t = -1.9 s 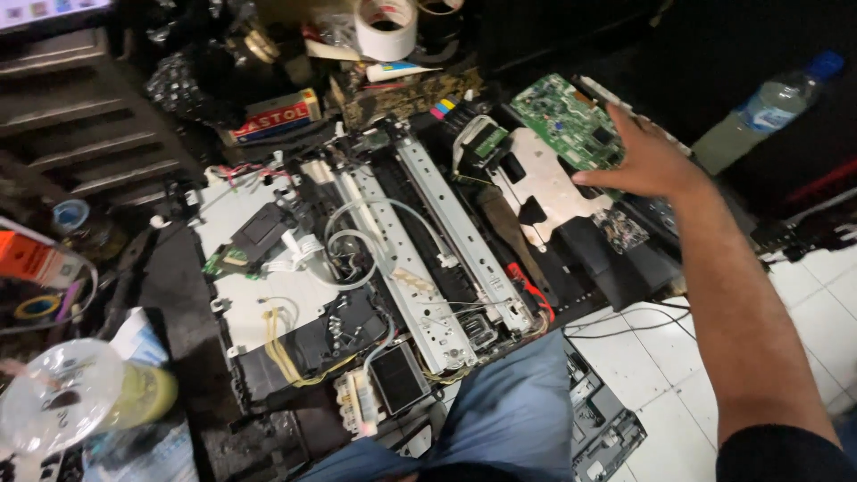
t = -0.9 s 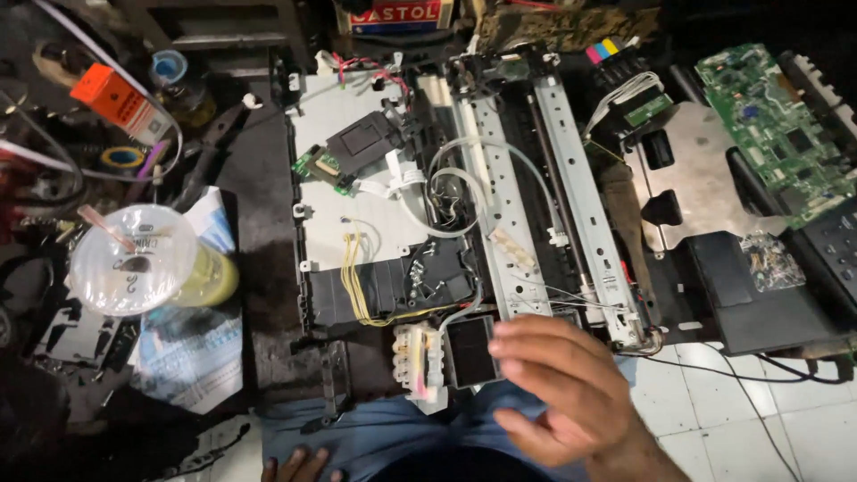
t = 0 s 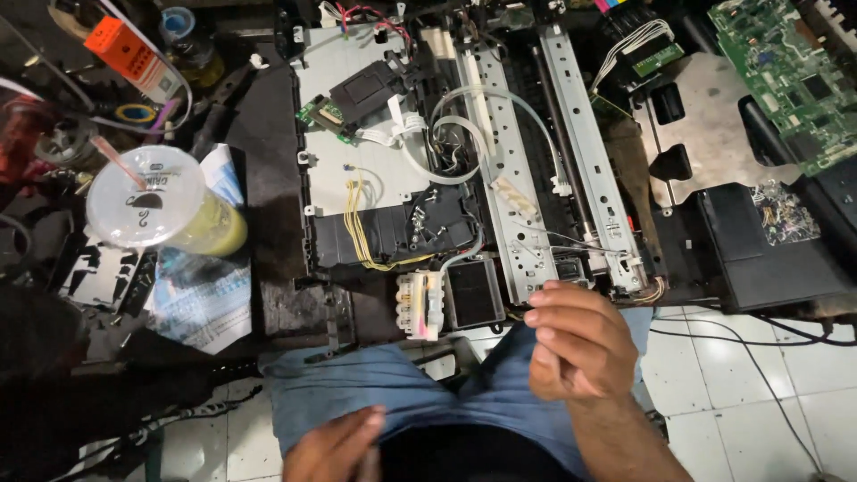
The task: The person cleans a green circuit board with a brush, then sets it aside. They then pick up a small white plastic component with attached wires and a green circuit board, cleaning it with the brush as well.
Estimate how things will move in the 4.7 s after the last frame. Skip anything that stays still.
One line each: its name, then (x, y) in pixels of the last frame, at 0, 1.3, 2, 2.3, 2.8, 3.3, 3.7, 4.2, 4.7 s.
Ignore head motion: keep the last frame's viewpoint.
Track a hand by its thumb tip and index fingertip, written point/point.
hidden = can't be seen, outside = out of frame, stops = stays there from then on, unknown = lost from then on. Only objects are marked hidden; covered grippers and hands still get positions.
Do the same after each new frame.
white plastic ink damper with tubes: (419, 305) (420, 290) (416, 280) (420, 296) (423, 305) (424, 308) (422, 302) stops
left hand: (374, 458)/(380, 410) (423, 320)/(402, 271) (413, 280)/(391, 236) (411, 278)/(400, 233) (406, 272)/(404, 236) (408, 278)/(408, 236) (408, 281)/(413, 242) (398, 308)/(414, 254) (395, 296)/(414, 250)
right hand: (540, 348)/(543, 331) (521, 350)/(526, 332) (503, 340)/(514, 317) (501, 341)/(508, 317) (499, 369)/(501, 319) (483, 355)/(497, 318) (486, 352)/(495, 318) (493, 348)/(494, 318) (491, 342)/(493, 317)

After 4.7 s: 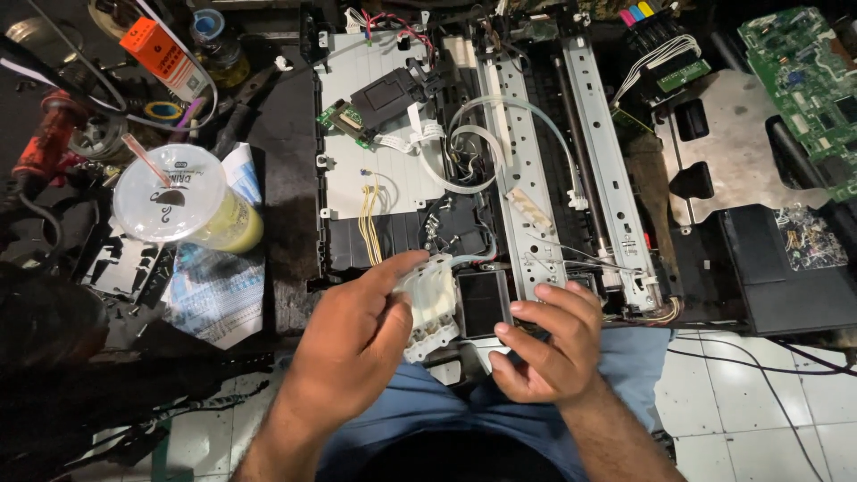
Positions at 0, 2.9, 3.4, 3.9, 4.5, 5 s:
white plastic ink damper with tubes: (428, 305) (420, 324) stops
black cartridge holder with colored tabs, wires and small green boards: (666, 59) (655, 41) (677, 16) (624, 73) (435, 261) (343, 255)
right hand: (497, 354)/(500, 329) (623, 69)/outside (648, 6)/outside (585, 100)/outside (239, 231)/outside outside

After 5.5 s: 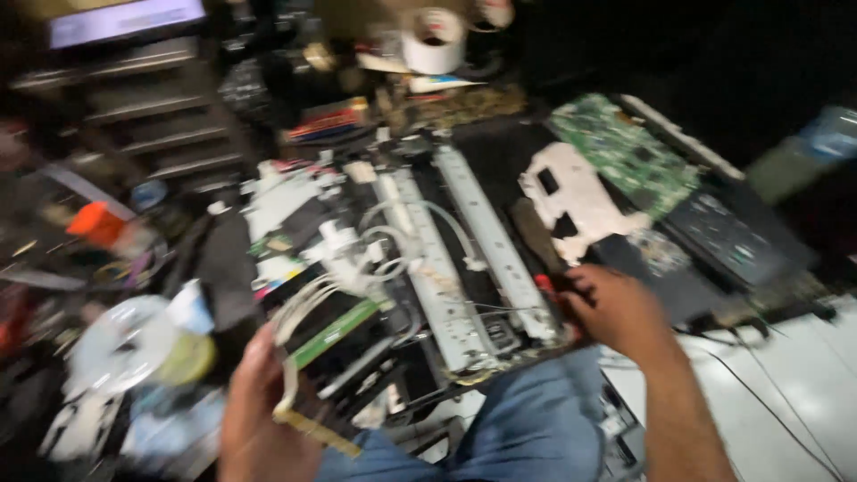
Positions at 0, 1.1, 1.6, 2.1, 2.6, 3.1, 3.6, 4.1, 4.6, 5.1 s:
black cartridge holder with colored tabs, wires and small green boards: (332, 345) (339, 305) (339, 326) (335, 351) (338, 350) (293, 330) (340, 339) (347, 335) (364, 332) (337, 332)
wooden-handled brush: (541, 248) (601, 233) (602, 347) (566, 317) (525, 356) (602, 253) (489, 352) (437, 257) (521, 218) (379, 410)
left hand: (287, 343)/(303, 309) (312, 334)/(316, 319) (347, 364)/(329, 350) (346, 399)/(317, 349) (343, 398)/(322, 366) (297, 366)/(285, 336) (333, 360)/(286, 365) (327, 389)/(355, 345) (342, 370)/(364, 351) (333, 359)/(357, 345)
right hand: (569, 296)/(570, 275) (635, 287)/(615, 260) (665, 384)/(650, 381) (652, 348)/(640, 376) (640, 397)/(614, 381) (665, 398)/(629, 352) (410, 442)/(439, 461) (413, 370)/(444, 363) (481, 354)/(487, 335) outside

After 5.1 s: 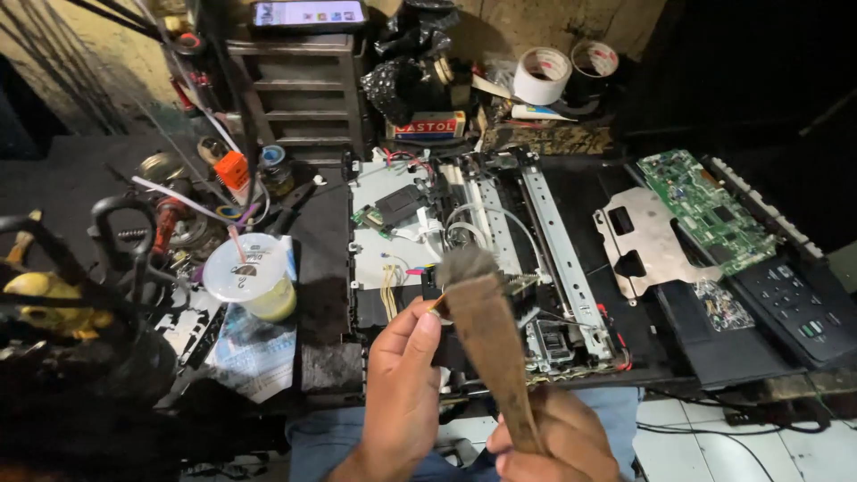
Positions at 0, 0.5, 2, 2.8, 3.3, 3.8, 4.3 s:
black cartridge holder with colored tabs, wires and small green boards: (435, 295) (440, 284) (425, 276) (414, 275) (421, 275) (436, 291) (437, 288)
wooden-handled brush: (493, 348) (539, 342) (611, 337) (709, 310) (692, 300) (642, 292) (630, 295)
left hand: (430, 315)/(448, 311) (433, 317)/(455, 314) (448, 326)/(445, 300) (457, 342)/(441, 313) (459, 343)/(442, 311) (424, 329)/(422, 304) (381, 310)/(396, 290)
right hand: (498, 470)/(508, 461) (565, 461)/(574, 472) (636, 456)/(635, 457) (801, 447)/(750, 445) (735, 377)/(709, 368) (652, 348)/(642, 326) (634, 352)/(631, 312)

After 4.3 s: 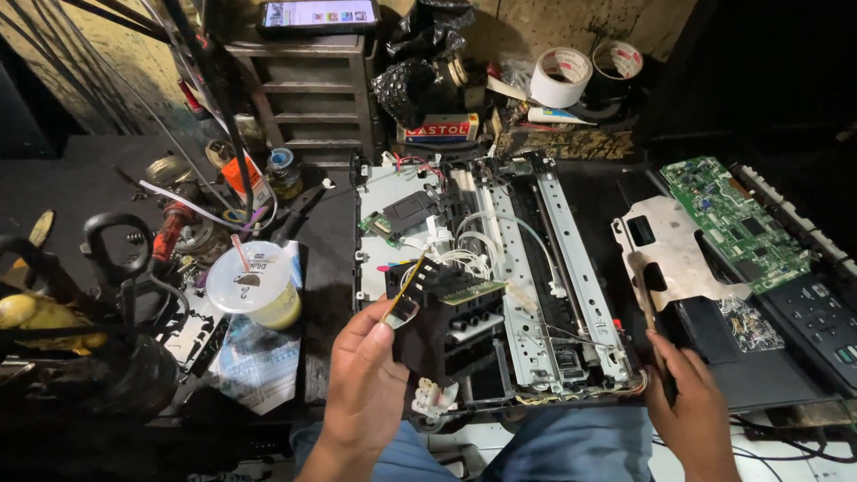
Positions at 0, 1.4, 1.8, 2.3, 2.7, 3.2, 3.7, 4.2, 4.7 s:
white plastic ink damper with tubes: (434, 398) (434, 398) (434, 383) (433, 385) (454, 383) (474, 355) (467, 351) (471, 346) (472, 340)
black cartridge holder with colored tabs, wires and small green boards: (445, 305) (392, 311) (396, 310) (390, 312) (368, 313) (357, 322) (380, 330) (388, 332) (389, 330)
wooden-handled brush: (649, 315) (615, 296) stops
left hand: (385, 328)/(402, 306) (327, 335)/(350, 304) (324, 335)/(349, 303) (328, 339)/(341, 310) (315, 347)/(327, 318) (338, 365)/(336, 338) (389, 383)/(386, 352) (400, 384)/(395, 353) (398, 372)/(393, 346)
right hand: (651, 373)/(650, 330) (419, 424)/(471, 338) (423, 417)/(460, 336) (420, 419)/(457, 349) (462, 403)/(473, 344) (489, 357)/(488, 318) (461, 365)/(478, 315) (454, 364)/(472, 300) (439, 386)/(489, 285)

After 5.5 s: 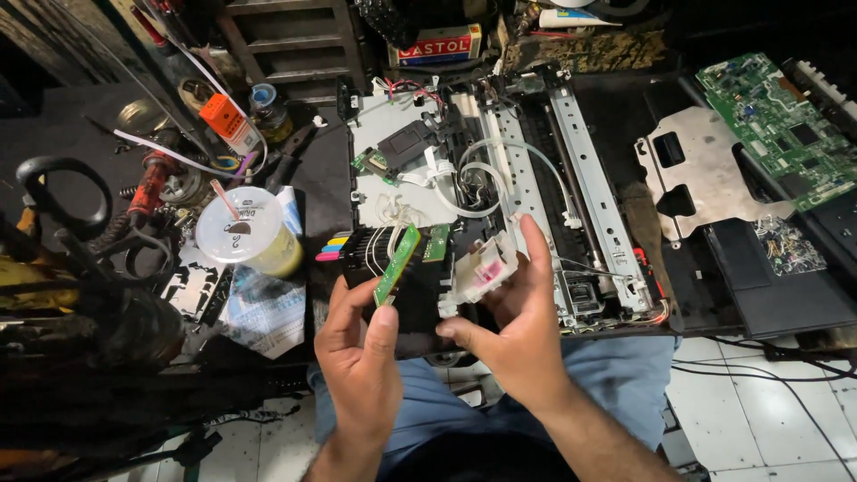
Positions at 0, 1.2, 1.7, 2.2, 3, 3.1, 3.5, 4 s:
white plastic ink damper with tubes: (479, 273) (479, 272) (469, 264) (477, 266) (494, 270) (493, 272) (482, 261) (509, 263)
black cartridge holder with colored tabs, wires and small green boards: (391, 268) (392, 264) (393, 267) (402, 273) (403, 280) (405, 281) (421, 290) (457, 307)
left hand: (391, 309)/(393, 289) (385, 299)/(390, 280) (373, 288)/(370, 269) (416, 295)/(411, 274) (444, 296)/(438, 259) (445, 299)/(432, 256) (426, 319)/(403, 258) (443, 332)/(402, 269)
right hand: (440, 327)/(520, 219) (450, 324)/(518, 214) (460, 304)/(500, 224) (458, 310)/(488, 220) (478, 303)/(495, 209) (478, 301)/(496, 211) (476, 292)/(488, 216) (510, 292)/(514, 229)

